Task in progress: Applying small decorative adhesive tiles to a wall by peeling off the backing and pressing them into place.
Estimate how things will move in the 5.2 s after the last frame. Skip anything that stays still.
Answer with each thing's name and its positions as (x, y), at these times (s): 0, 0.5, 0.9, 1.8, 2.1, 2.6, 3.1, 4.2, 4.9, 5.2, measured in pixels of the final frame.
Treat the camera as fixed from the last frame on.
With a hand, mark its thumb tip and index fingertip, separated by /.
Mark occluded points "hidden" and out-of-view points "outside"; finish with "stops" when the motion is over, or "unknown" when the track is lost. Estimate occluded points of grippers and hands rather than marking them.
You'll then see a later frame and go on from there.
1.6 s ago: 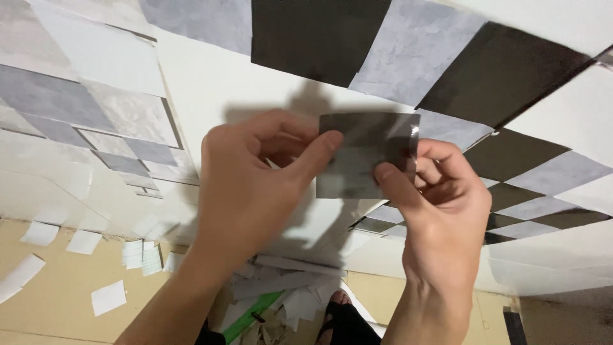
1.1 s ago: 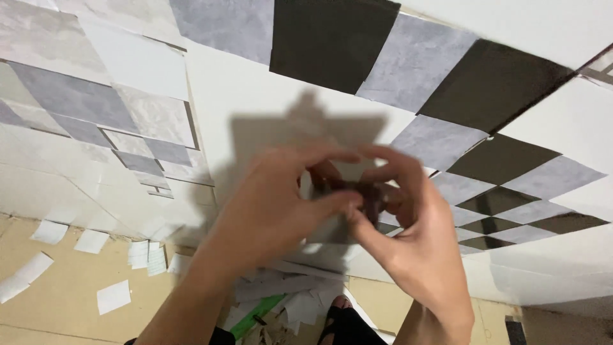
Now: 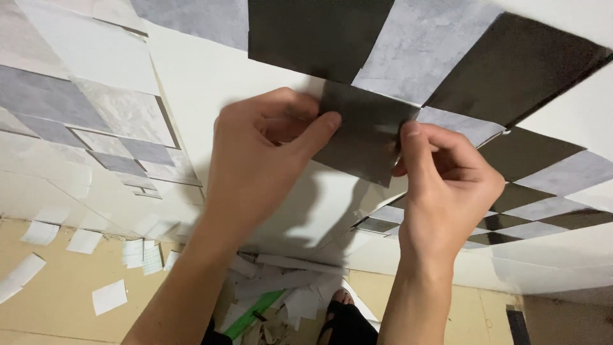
black square adhesive tile: (364, 131) (364, 129) (363, 129) (366, 126) (365, 125) (365, 122) (363, 121) (357, 121) stops
left hand: (336, 118)/(327, 128) (333, 117)/(326, 124) (334, 115)/(327, 126) (336, 111)/(328, 126) (337, 109)/(324, 130) (341, 103)/(319, 126) (340, 107)/(314, 122) (297, 157)/(283, 152) (356, 174)/(300, 108) (317, 245)/(297, 192)
right hand: (410, 125)/(403, 133) (412, 122)/(406, 129) (414, 118)/(405, 130) (418, 107)/(405, 137) (416, 109)/(404, 141) (411, 114)/(407, 151) (393, 131)/(399, 162) (563, 199)/(584, 198) (552, 216)/(577, 200) (573, 203)/outside

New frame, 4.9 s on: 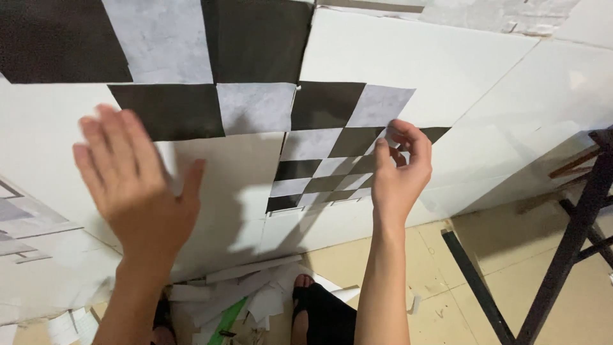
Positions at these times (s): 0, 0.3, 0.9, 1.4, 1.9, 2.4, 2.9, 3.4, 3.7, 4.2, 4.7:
left hand: (207, 160)/(132, 116) (226, 238)/(184, 197) (243, 236)/(193, 200) stops
right hand: (384, 142)/(393, 124) (380, 127)/(411, 105) (393, 96)/(429, 86) (380, 119)/(418, 106) (379, 120)/(412, 115) (378, 121)/(416, 98) (398, 105)/(417, 95) (402, 101)/(406, 101) (402, 102)/(413, 96) (401, 100)/(411, 98) (402, 97)/(412, 98)

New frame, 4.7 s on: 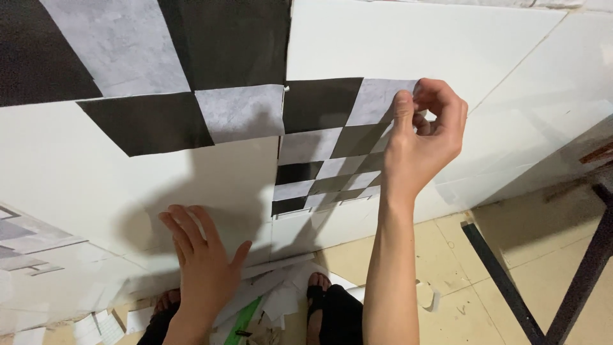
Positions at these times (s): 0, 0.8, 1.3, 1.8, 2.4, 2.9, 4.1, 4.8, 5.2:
grey marbled square adhesive tile: (381, 102) (381, 102) (382, 102) (377, 103) (371, 103) (367, 109) (372, 140) (405, 146) (190, 199)
left hand: (250, 243)/(194, 208) (250, 242)/(196, 208) (250, 243)/(196, 208) (250, 242)/(195, 209) (246, 244)/(195, 209) (247, 244)/(196, 208) (245, 245)/(196, 209) (247, 245)/(197, 208) (173, 231)/(165, 207)
right hand: (405, 88)/(417, 88) (405, 86)/(418, 91) (417, 89)/(416, 88) (420, 99)/(409, 107) (385, 117)/(395, 95) (377, 131)/(378, 126) (387, 160)/(379, 168) (418, 154)/(451, 130) (220, 199)/(253, 147)

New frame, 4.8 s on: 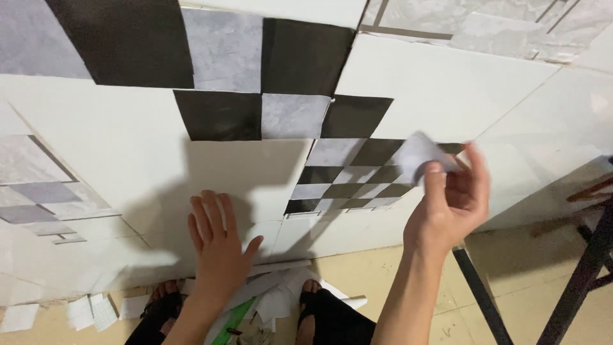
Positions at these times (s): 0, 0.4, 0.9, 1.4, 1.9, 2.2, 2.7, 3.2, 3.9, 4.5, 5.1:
grey marbled square adhesive tile: (421, 159) (241, 180) (170, 128) (169, 120) (170, 116) (171, 116) (165, 116) stops
left hand: (264, 236)/(226, 195) (227, 204)/(219, 185) (143, 126)/(139, 146) (134, 115)/(142, 139) (127, 109)/(143, 131) (125, 108)/(143, 131) (125, 106)/(140, 131) (127, 107)/(138, 130) (148, 123)/(131, 145) (190, 188)/(181, 204) (244, 273)/(230, 238)
right hand: (433, 166)/(462, 149) (276, 180)/(310, 140) (205, 134)/(240, 116) (212, 107)/(244, 115) (209, 104)/(233, 119) (207, 101)/(229, 116) (198, 96)/(221, 117) (162, 90)/(215, 111) (238, 160)/(255, 169) (374, 161)/(397, 149) (369, 130)/(390, 116)

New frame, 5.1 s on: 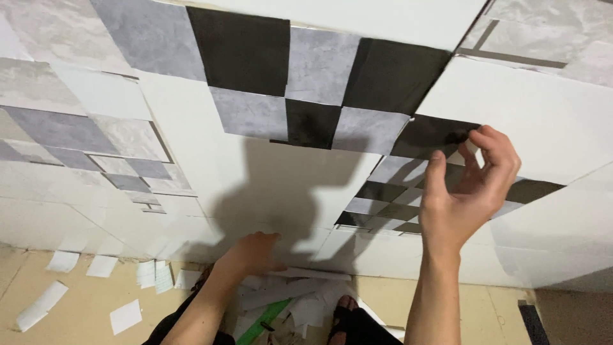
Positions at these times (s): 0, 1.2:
left hand: (288, 269)/(280, 234) (267, 194)/(263, 195)
right hand: (445, 150)/(472, 138) (349, 171)/(366, 162)

